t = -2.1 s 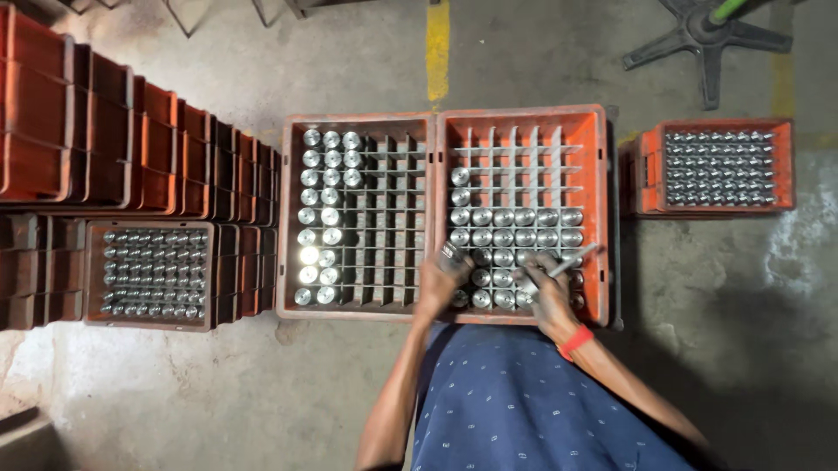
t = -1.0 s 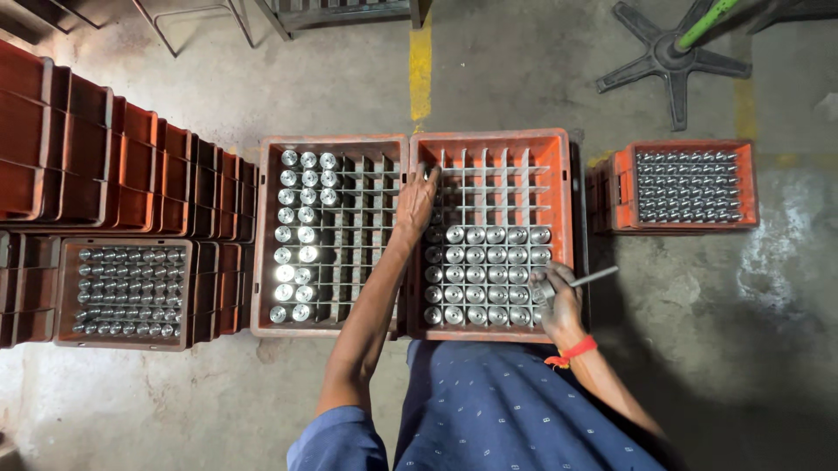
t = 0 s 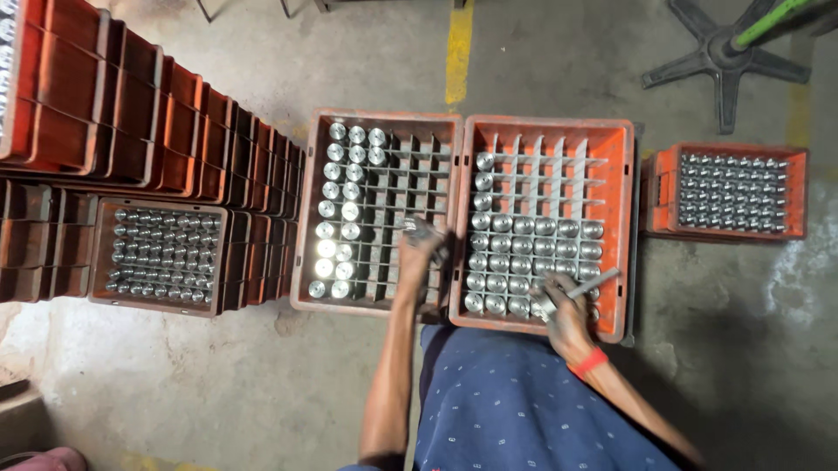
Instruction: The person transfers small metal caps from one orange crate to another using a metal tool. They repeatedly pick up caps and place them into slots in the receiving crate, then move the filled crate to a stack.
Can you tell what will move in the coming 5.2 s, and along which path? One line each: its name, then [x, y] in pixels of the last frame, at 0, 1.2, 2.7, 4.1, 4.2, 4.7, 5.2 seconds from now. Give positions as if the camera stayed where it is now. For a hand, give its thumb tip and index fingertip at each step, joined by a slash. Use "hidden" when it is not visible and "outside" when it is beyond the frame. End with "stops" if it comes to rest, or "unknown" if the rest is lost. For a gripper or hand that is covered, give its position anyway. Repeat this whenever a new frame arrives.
metal gear shaft tool: [574, 292] [638, 262] [561, 264] [622, 330] [617, 334] [585, 314] [555, 282]
shiny metal cap: [418, 232] [490, 182] [486, 141] stops
shiny metal cap: [377, 156] [377, 156] [508, 292] [502, 203] stops
shiny metal cap: [377, 137] [377, 137] [377, 137] [377, 137] [380, 134] [405, 209] [518, 309]
left hand: [444, 230]/[432, 234] [495, 189]/[480, 163] [523, 303]/[512, 286] [390, 149]/[367, 124] [392, 142]/[371, 119] [435, 212]/[420, 203] [528, 327]/[518, 305]
right hand: [548, 285]/[546, 277] [618, 242]/[620, 233] [531, 260]/[530, 253] [602, 313]/[601, 303] [597, 317]/[596, 308] [561, 302]/[558, 294] [519, 276]/[516, 270]

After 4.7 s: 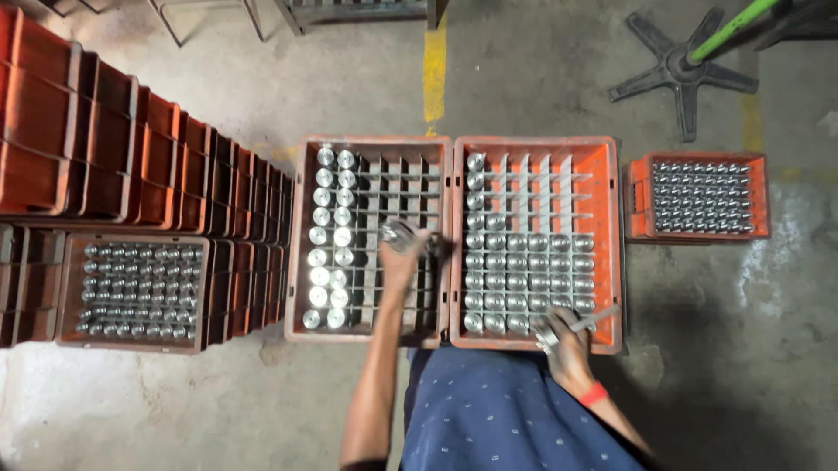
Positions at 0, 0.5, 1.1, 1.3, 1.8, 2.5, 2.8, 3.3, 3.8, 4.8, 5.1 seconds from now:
metal gear shaft tool: [576, 326] [547, 297] [634, 292] [618, 304] [584, 318] [578, 324] [548, 295] [554, 296] [607, 283] [581, 290] [602, 301]
shiny metal cap: [397, 234] [514, 327] [479, 218] [480, 199] [489, 203] stops
shiny metal cap: [335, 318] [335, 318] [335, 318] [335, 318] [330, 317] [313, 336] [420, 296] [524, 326] [491, 186] stops
shiny metal cap: [312, 319] [312, 319] [312, 319] [312, 319] [312, 319] [312, 319] [312, 319] [312, 319] [312, 319] [307, 313] [285, 340]
left hand: [425, 234]/[408, 225] [523, 343]/[511, 321] [475, 233]/[455, 206] [459, 215]/[476, 189] [361, 326]/[337, 307] [337, 337]/[312, 329] [442, 286]/[427, 289] [536, 345]/[516, 311] [470, 209]/[481, 173] [316, 307]/[292, 307] [305, 333]/[281, 324]
right hand: [552, 315]/[548, 307] [511, 293]/[508, 288] [611, 282]/[608, 275] [595, 295]/[591, 288] [590, 289]/[576, 300] [551, 318]/[541, 318] [522, 295]/[514, 287] [520, 296]/[514, 286] [579, 273]/[578, 261] [553, 289]/[549, 281] [569, 297]/[563, 288]

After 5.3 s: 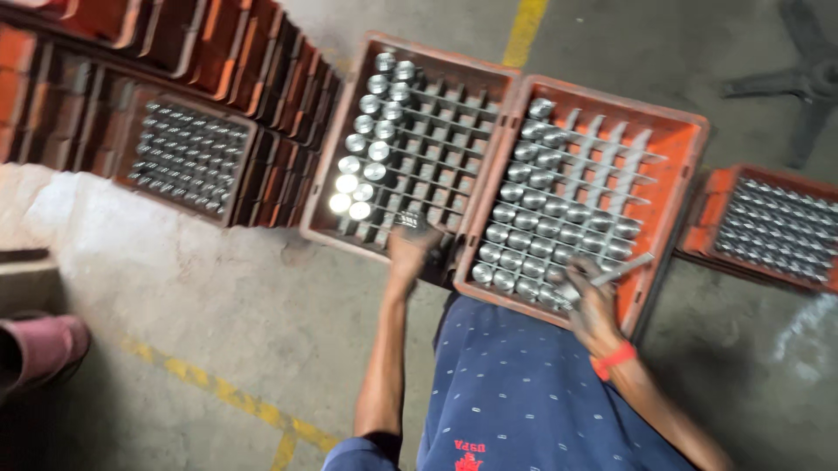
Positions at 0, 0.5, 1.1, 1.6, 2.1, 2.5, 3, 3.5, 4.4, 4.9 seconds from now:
metal gear shaft tool: [602, 279] [596, 276] [670, 266] [635, 288] [621, 284] [618, 291] [601, 263] [655, 267] [626, 290] [622, 283]
shiny metal cap: [411, 222] [551, 293] [548, 198] [562, 115] stops
shiny metal cap: [360, 209] [360, 209] [360, 209] [360, 209] [360, 207] [380, 212] [552, 282] [554, 207] [563, 185] [563, 185]
left hand: [439, 231]/[431, 235] [550, 315]/[550, 298] [557, 212]/[545, 190] [507, 188]/[510, 172] [363, 217]/[351, 196] [378, 224]/[376, 203] [549, 301]/[547, 280] [535, 226]/[542, 191] [527, 156]/[520, 152] [348, 201]/[325, 185]
right hand: [570, 271]/[568, 261] [560, 260]/[557, 252] [646, 241]/[652, 233] [610, 271]/[612, 262] [594, 269]/[594, 263] [589, 277]/[588, 271] [569, 248]/[566, 240] [630, 245]/[632, 238] [601, 272]/[603, 264] [594, 268]/[596, 261]

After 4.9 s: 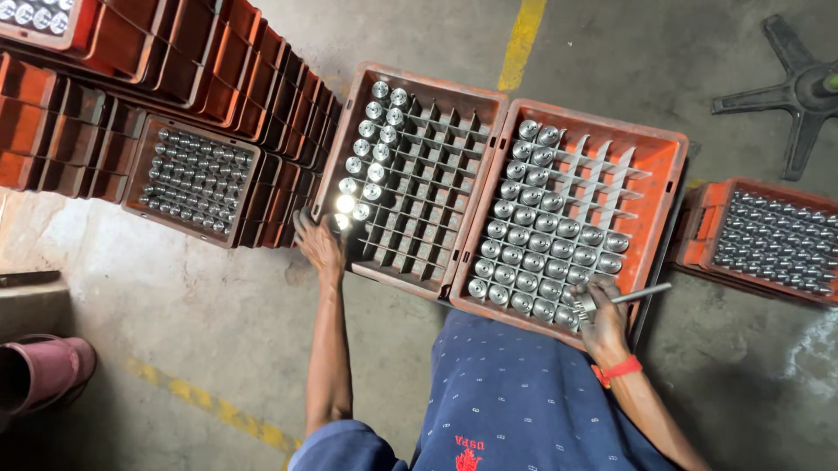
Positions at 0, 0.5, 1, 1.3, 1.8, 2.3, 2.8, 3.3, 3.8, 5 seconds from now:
metal gear shaft tool: [618, 300] [596, 289] [587, 282] [628, 279] [625, 294] [622, 294] [598, 296] [581, 279] [661, 284] [609, 298]
shiny metal cap: [338, 222] [415, 229] [548, 297] [550, 270] [560, 183] stops
shiny metal cap: [360, 212] [360, 212] [360, 212] [360, 212] [360, 212] [362, 210] [393, 222] [537, 293] [565, 226] [577, 205]
shiny metal cap: [344, 204] [344, 204] [344, 204] [344, 204] [344, 204] [344, 204] [344, 204] [344, 204] [344, 204] [372, 220]
left hand: [348, 223]/[326, 208] [438, 228]/[432, 230] [549, 316]/[546, 293] [556, 289]/[543, 263] [516, 211]/[531, 188] [354, 197]/[351, 180] [414, 220]/[403, 217] [543, 314]/[539, 278] [558, 242]/[552, 211] [389, 214]/[384, 210]
right hand: [590, 285]/[592, 278] [567, 279]/[566, 269] [555, 269]/[554, 262] [604, 261]/[607, 252] [601, 275]/[607, 265] [595, 279]/[595, 272] [570, 286]/[569, 278] [552, 261]/[550, 255] [638, 261]/[641, 252] [582, 286]/[580, 275]

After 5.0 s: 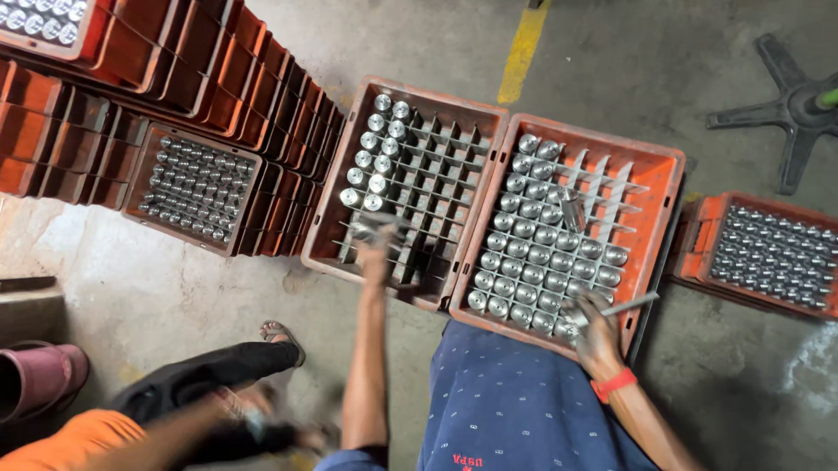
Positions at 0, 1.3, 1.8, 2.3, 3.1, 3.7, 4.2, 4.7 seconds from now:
metal gear shaft tool: [608, 311] [654, 315] [640, 318] [623, 316] [593, 300] [676, 310] [657, 324] [626, 329]
shiny metal cap: [373, 232] [587, 236] [598, 231] stops
shiny metal cap: [373, 203] [373, 203] [373, 203] [371, 203] [546, 314] [617, 240] stops
shiny metal cap: [350, 198] [350, 198] [350, 198] [350, 198] [350, 198] [350, 198] [350, 198] [335, 208]
left hand: [390, 225]/[385, 221] [580, 233]/[590, 219] [504, 214]/[499, 205] [378, 211]/[357, 192] [549, 336]/[547, 310] [614, 258]/[632, 233] [381, 204]/[360, 186] [345, 209]/[320, 197]
right hand: [580, 299]/[578, 288] [629, 294]/[630, 285] [613, 298]/[616, 288] [597, 301]/[598, 293] [562, 280]/[560, 273] [653, 286]/[656, 277] [633, 304]/[634, 295] [601, 313]/[601, 304]

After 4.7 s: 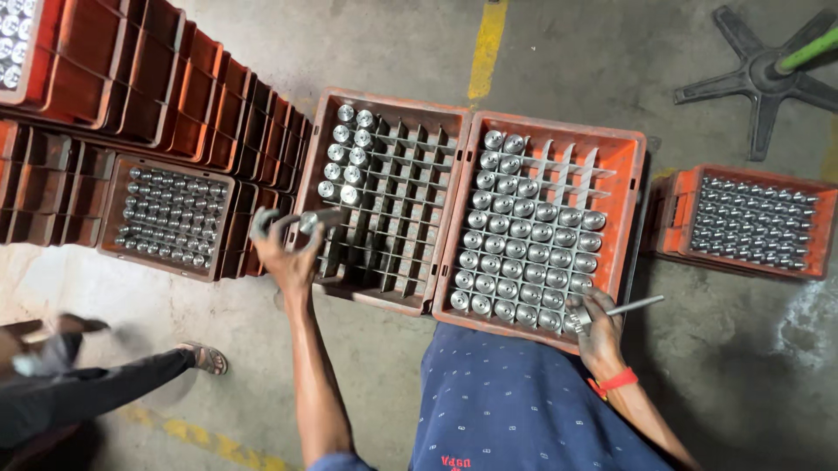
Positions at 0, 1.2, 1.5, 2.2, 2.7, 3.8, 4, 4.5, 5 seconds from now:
metal gear shaft tool: [611, 311] [586, 280] [647, 281] [626, 301] [595, 305] [643, 282] [628, 288] [630, 295] [606, 309]
shiny metal cap: [309, 224] [539, 302] [540, 210] [551, 195] stops
shiny metal cap: [350, 195] [350, 195] [350, 195] [350, 197] [344, 226] [569, 215] [574, 203] stops
shiny metal cap: [326, 190] [326, 190] [326, 190] [326, 190] [326, 190] [326, 190] [326, 190] [328, 195] [301, 215]
left hand: [319, 224]/[293, 215] [549, 327]/[540, 312] [533, 227]/[532, 194] [365, 199]/[342, 188] [362, 230]/[347, 212] [551, 232]/[558, 199] [552, 223]/[578, 200] [338, 196]/[314, 179] [325, 213]/[299, 205]
right hand: [586, 298]/[585, 290] [555, 272]/[554, 265] [623, 260]/[625, 254] [599, 286]/[598, 277] [567, 297]/[564, 288] [619, 263]/[620, 255] [604, 272]/[605, 264] [600, 280]/[601, 272] [579, 298]/[577, 290]

